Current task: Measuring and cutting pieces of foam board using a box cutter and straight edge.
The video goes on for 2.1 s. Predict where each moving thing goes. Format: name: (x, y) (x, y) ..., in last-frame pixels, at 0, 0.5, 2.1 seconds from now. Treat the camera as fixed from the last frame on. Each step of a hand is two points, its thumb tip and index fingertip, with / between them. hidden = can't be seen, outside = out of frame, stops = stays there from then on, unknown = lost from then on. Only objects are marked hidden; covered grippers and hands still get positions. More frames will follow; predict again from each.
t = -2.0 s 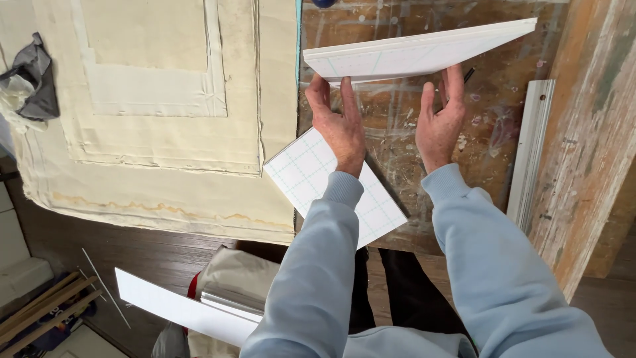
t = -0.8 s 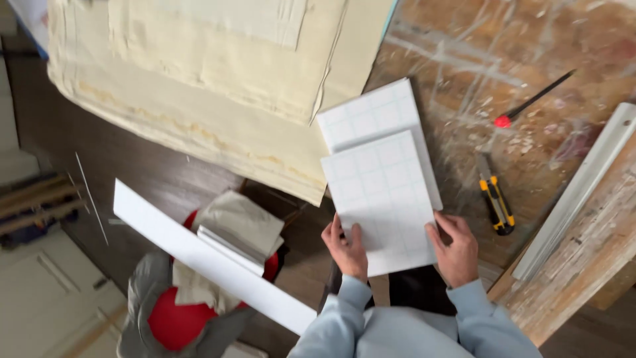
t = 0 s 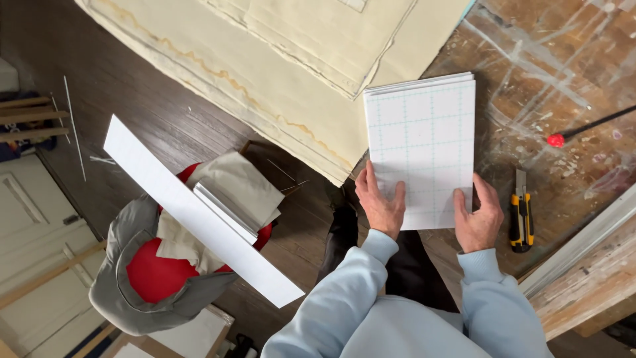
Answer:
white grid-printed foam board: (420, 156) (382, 167) (412, 135)
left hand: (402, 186)/(367, 162) (359, 199)/(332, 181) (372, 211)/(354, 198)
right hand: (457, 192)/(473, 174) (429, 202)/(438, 180) (558, 47)/outside

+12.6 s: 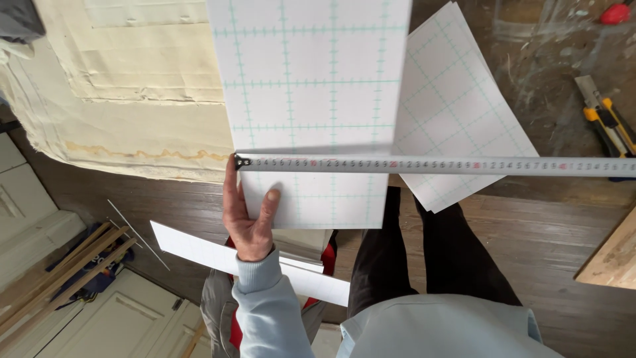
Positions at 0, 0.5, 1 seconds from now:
white grid-printed foam board: (310, 99) (302, 150) (272, 170)
left hand: (275, 191)/(233, 158) (266, 209)/(241, 183) (264, 228)/(243, 212)

